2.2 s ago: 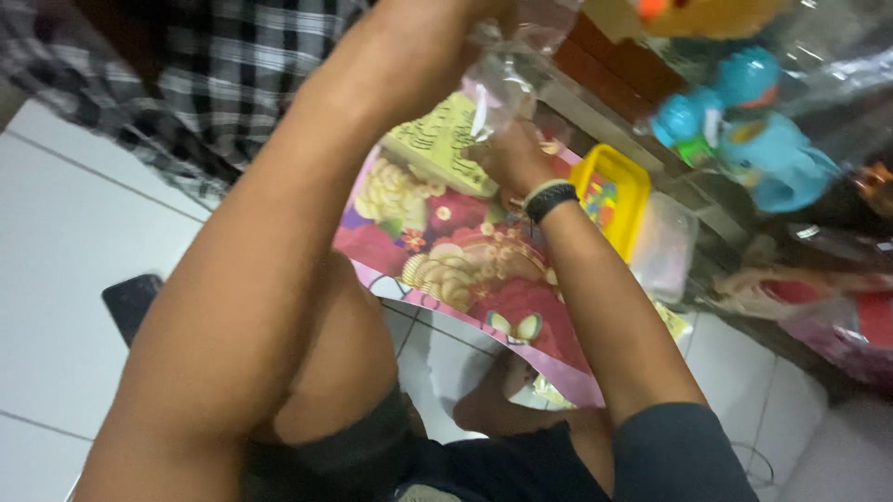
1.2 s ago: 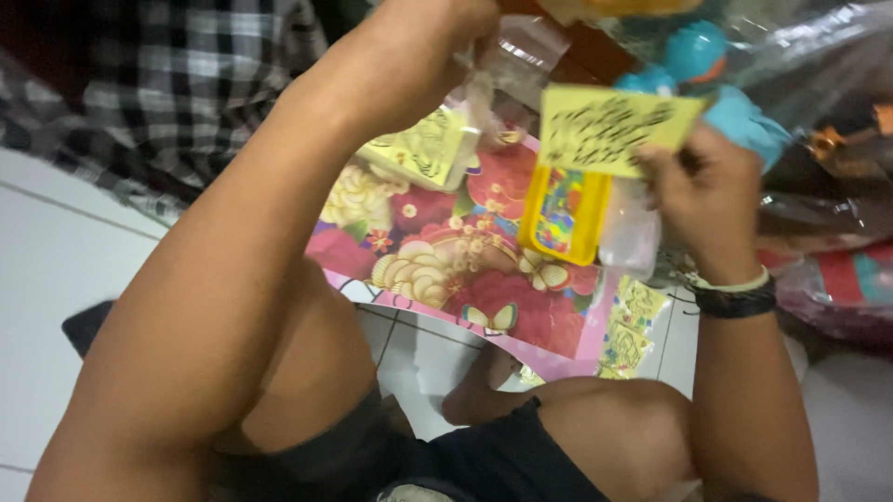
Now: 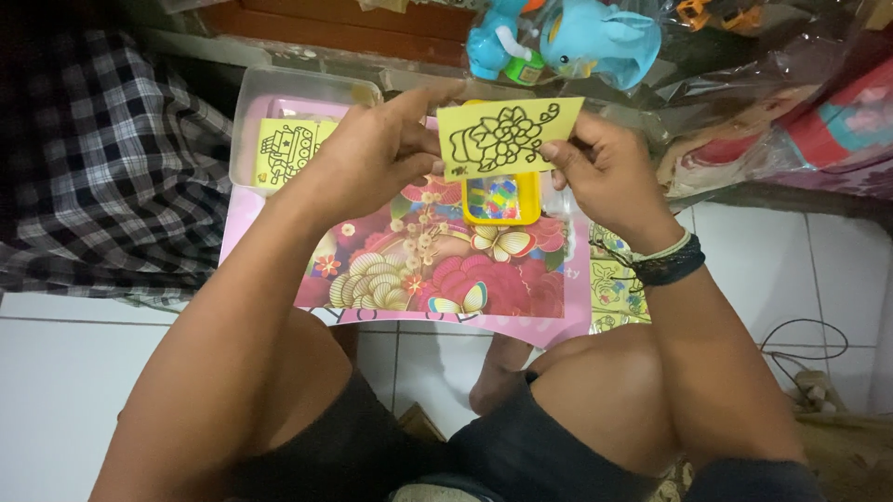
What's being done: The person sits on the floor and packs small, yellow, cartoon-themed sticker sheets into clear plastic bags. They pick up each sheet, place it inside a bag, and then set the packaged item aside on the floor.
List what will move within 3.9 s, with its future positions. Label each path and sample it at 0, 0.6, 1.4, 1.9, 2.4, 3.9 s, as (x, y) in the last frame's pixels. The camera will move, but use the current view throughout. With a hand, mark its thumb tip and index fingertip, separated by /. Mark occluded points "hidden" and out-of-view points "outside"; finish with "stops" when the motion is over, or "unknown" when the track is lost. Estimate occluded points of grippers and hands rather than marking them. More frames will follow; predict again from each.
yellow flower sticker sheet: (505, 137) (477, 163) (475, 159) (456, 191) (436, 197) (384, 180)
clear plastic bag: (440, 123) (435, 143) (459, 137) (469, 166) (446, 175) (390, 162)
left hand: (431, 165)/(464, 90) (423, 170)/(451, 115) (451, 186)/(468, 149) (456, 174)/(475, 51) (430, 177)/(447, 142) (377, 156)/(391, 116)
right hand: (547, 145)/(534, 132) (524, 158)/(542, 176) (517, 148)/(529, 134) (504, 157)/(503, 163) (484, 161)/(487, 160) (537, 148)/(524, 139)

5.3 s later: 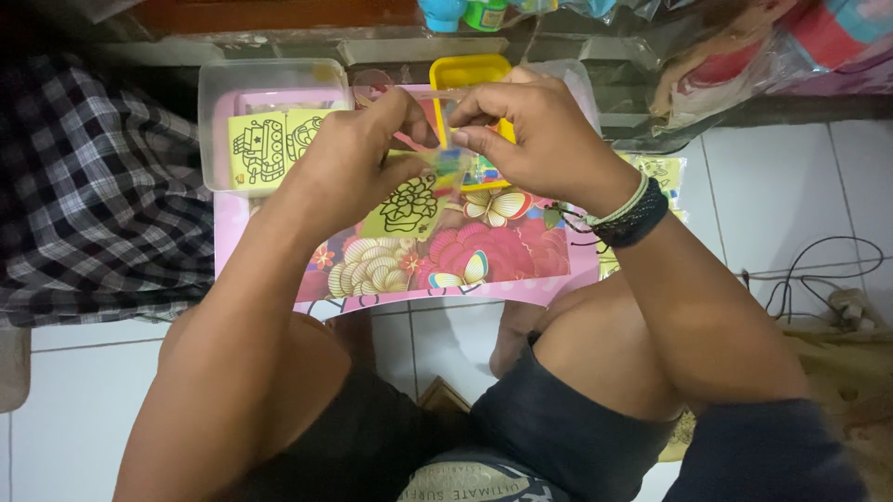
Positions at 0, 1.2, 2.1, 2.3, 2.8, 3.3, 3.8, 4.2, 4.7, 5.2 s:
yellow flower sticker sheet: (407, 199) (244, 127) (260, 106) (271, 107) (345, 152) (423, 182) (434, 189) (435, 190) (431, 164) (437, 146)
clear plastic bag: (419, 174) (240, 97) (260, 77) (274, 76) (349, 133) (431, 160) (444, 167) (441, 171) (438, 143) (440, 123)
strip of colored sand packets: (449, 162) (241, 87) (265, 76) (275, 76) (361, 131) (445, 169) (440, 186) (429, 213) (427, 194) (443, 178)
wooden toothpick: hidden hidden hidden (398, 72) (472, 51) (467, 129) hidden hidden hidden hidden
left hand: (423, 166)/(418, 139) (196, 93)/(214, 61) (230, 77)/(231, 44) (254, 77)/(251, 48) (317, 118)/(334, 107) (410, 154)/(424, 147) (421, 159)/(431, 148) (419, 157)/(428, 152) (416, 129)/(426, 106) (431, 113)/outside
right hand: (455, 134)/(455, 129) (384, 93)/(385, 94) (400, 65)/(396, 77) (405, 68)/(408, 72) (505, 26)/(524, 32) (481, 127)/(479, 125) (469, 144)/(468, 150) (470, 149)/(470, 152) (472, 117)/(466, 77) (475, 99)/(460, 88)

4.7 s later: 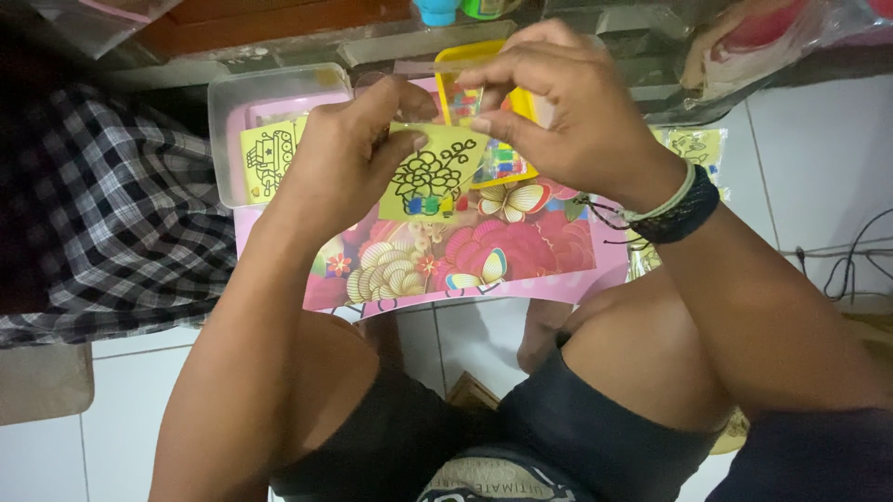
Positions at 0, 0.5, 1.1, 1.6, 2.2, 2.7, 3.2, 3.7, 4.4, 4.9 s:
yellow flower sticker sheet: (433, 173) (438, 154) (456, 133) (431, 129) (437, 140) (430, 137) (425, 141) (420, 144) (422, 139) (419, 134)
clear plastic bag: (438, 151) (440, 129) (458, 105) (429, 92) (435, 108) (432, 109) (427, 128) (424, 140) stops
strip of colored sand packets: (430, 205) (445, 188) (463, 176) (448, 171) (455, 179) (443, 168) (440, 168) (435, 166) (452, 168) (452, 166)
left hand: (415, 137)/(423, 112) (427, 120)/outside (421, 110)/(415, 36) (397, 98)/(405, 58) (419, 123)/(428, 74) (411, 115)/(419, 74) (413, 118)/(415, 90) (407, 114)/(402, 106) (391, 106)/(393, 92) (380, 100)/(380, 88)
right hand: (472, 120)/(462, 78) (474, 100)/(458, 89) (505, 49)/(489, 78) (487, 72)/(493, 22) (468, 98)/(462, 72) (468, 95)/(464, 62) (473, 94)/(472, 78) (463, 106)/(472, 98) (479, 97)/(482, 92) (475, 104)/(475, 96)

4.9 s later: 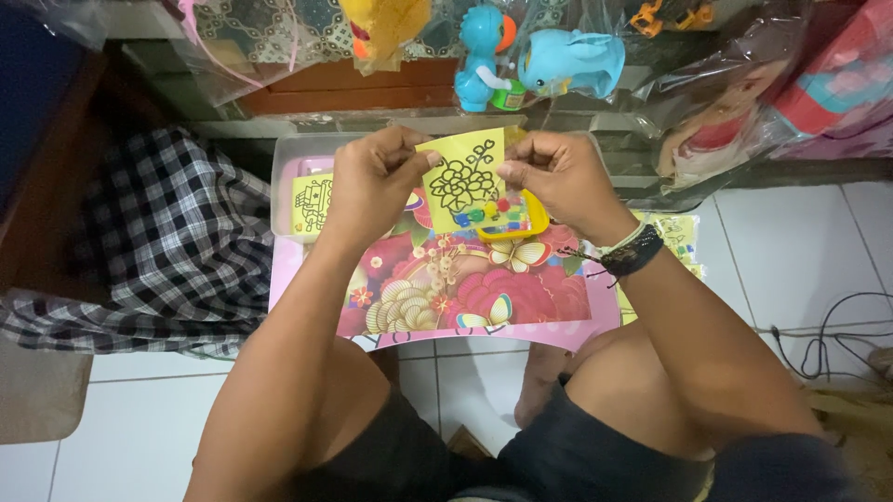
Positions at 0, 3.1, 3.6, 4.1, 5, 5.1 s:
yellow flower sticker sheet: (465, 180) (699, 258) (675, 240) (675, 240) hidden hidden
clear plastic bag: (467, 180) (700, 260) (677, 242) (677, 242) hidden hidden
right hand: (501, 168)/(501, 163) (653, 282)/(665, 271) unknown

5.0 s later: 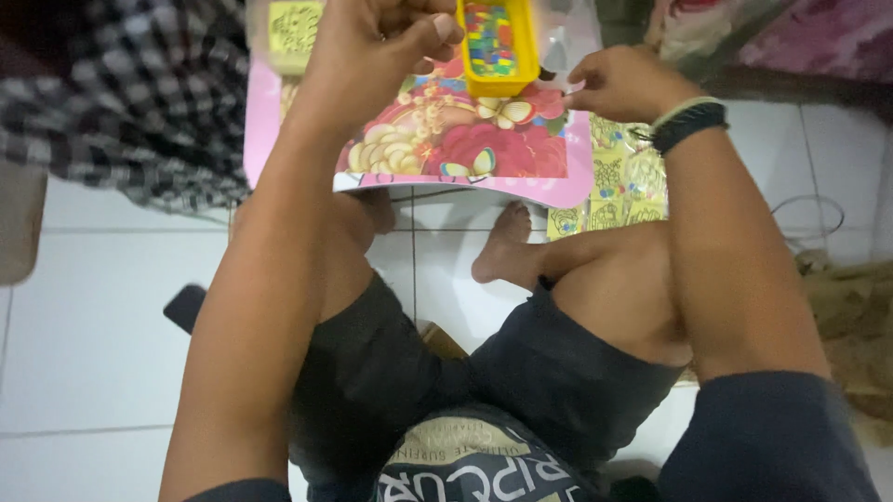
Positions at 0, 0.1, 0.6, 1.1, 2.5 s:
clear plastic bag: hidden hidden hidden (567, 30) (580, 13)
left hand: (441, 25)/(450, 19) (425, 14)/(431, 14) outside outside (425, 4)/outside
right hand: (565, 104)/(574, 84) (572, 91)/(578, 70) (524, 40)/(533, 41) (561, 5)/(578, 29) outside

